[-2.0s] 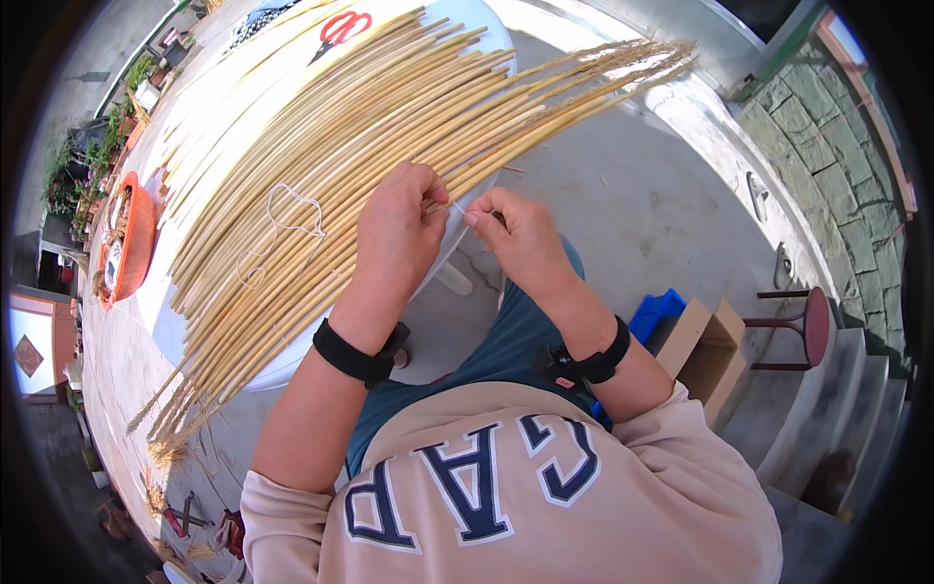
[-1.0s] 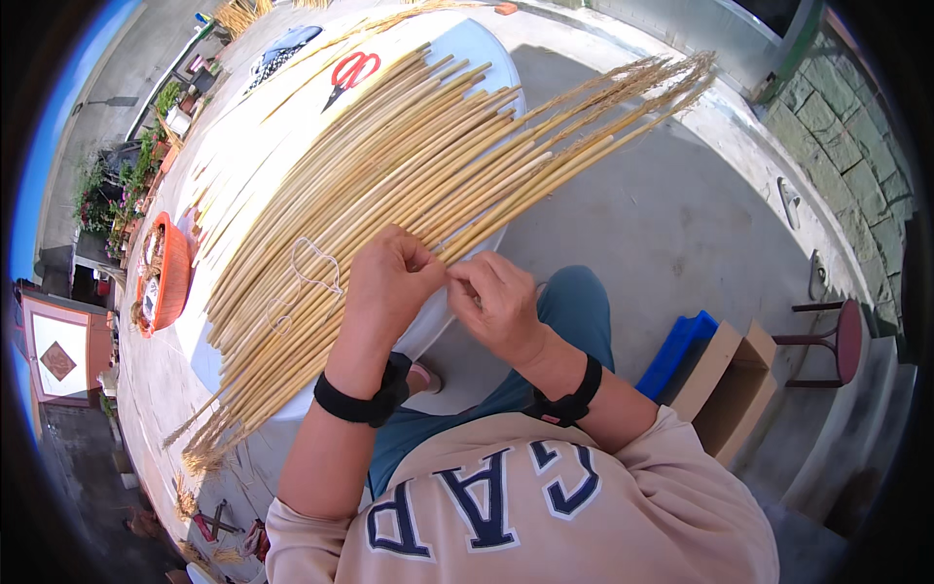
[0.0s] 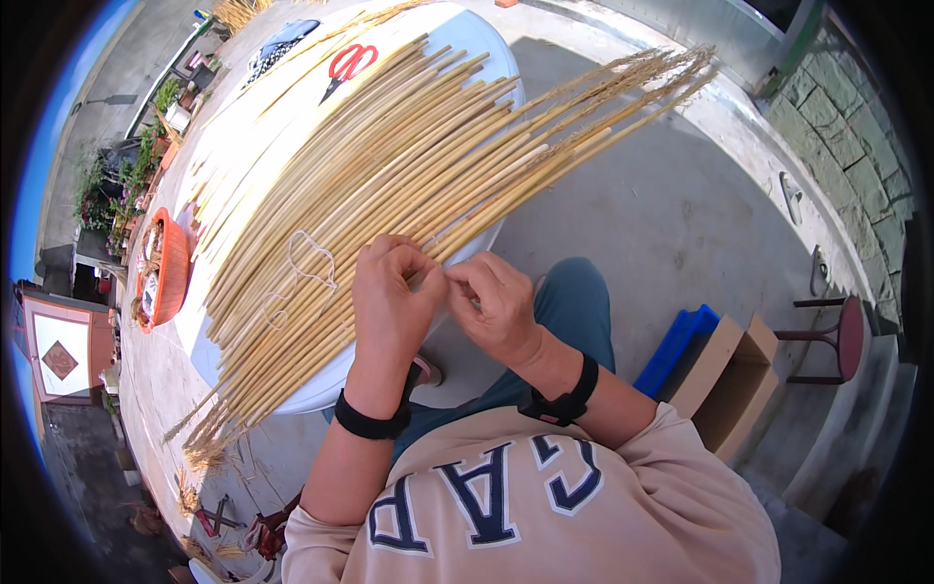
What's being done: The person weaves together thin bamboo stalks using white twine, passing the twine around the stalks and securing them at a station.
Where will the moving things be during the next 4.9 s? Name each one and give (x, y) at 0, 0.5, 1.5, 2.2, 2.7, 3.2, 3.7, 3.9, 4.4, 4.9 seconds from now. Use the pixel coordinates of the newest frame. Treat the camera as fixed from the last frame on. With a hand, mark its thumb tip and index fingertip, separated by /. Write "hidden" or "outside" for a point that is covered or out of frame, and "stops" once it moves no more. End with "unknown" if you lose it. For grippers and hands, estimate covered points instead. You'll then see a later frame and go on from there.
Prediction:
short white twine end: (444, 272) (448, 274) (456, 258) (461, 250) (463, 250) (459, 249) (449, 261) (448, 262) (443, 259) (441, 258)
left hand: (433, 274)/(427, 273) (425, 289)/(428, 268) (410, 295)/(431, 259) (411, 280)/(436, 248) (422, 258)/(428, 237) (443, 256)/(438, 250) (442, 252)/(426, 254) (437, 260)/(426, 259) (432, 269)/(429, 263) (435, 269)/(431, 262)
right hand: (454, 284)/(455, 278) (462, 283)/(465, 277) (465, 267)/(471, 262) (470, 261)/(474, 258) (474, 265)/(475, 258) (464, 256)/(466, 254) (453, 273)/(456, 269) (453, 274)/(458, 268) (452, 264)/(457, 260) (452, 261)/(457, 256)

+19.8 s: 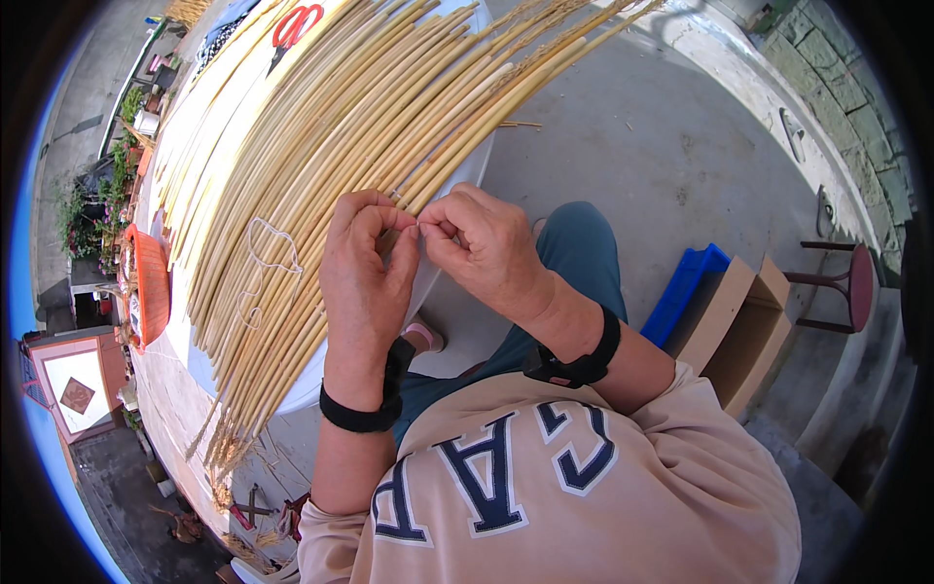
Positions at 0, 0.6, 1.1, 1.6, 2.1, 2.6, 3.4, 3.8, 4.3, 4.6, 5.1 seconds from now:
right hand: (429, 224)/(433, 220) (426, 226)/(430, 222) (432, 223)/(438, 222) (433, 232)/(442, 226) (432, 225)/(435, 221) (435, 224)/(446, 221) (440, 231)/(453, 223) (439, 229)/(452, 223) (441, 229)/(453, 220) (446, 230)/(456, 225) (443, 238)/(452, 233)

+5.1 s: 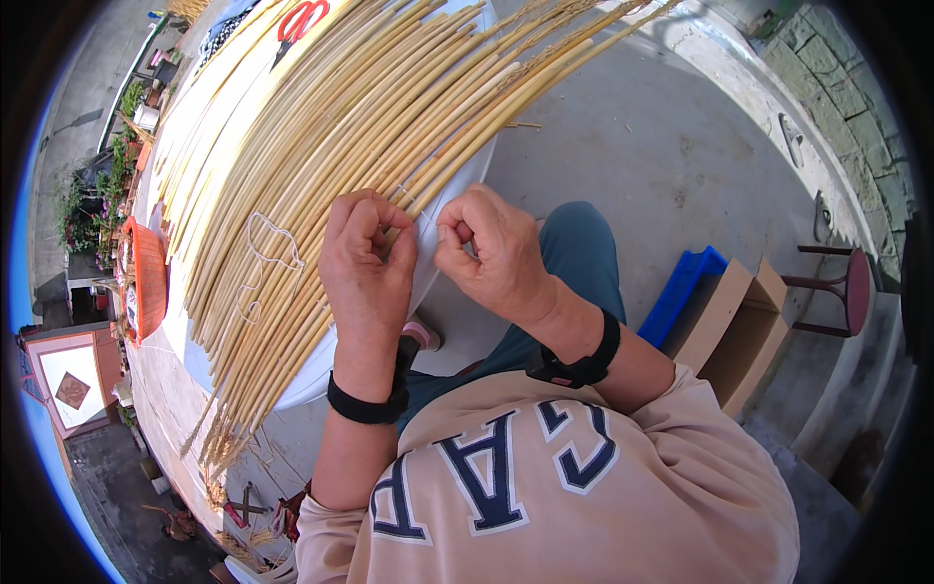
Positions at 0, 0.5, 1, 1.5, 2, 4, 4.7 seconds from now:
long white twine with needle: (274, 245) (274, 245) (274, 245) (274, 245) (274, 251) (248, 360) (317, 320)
left hand: (406, 234)/(399, 226) (406, 231)/(395, 224) (403, 236)/(398, 221) (289, 357)/(276, 349) (305, 395)/(296, 393) (272, 414)/(238, 376) (257, 301)/(255, 296)
right hand: (446, 234)/(456, 228) (468, 221)/(477, 220) (477, 221)/(478, 209) (510, 206)/(506, 165) (351, 252)/(330, 243) unknown

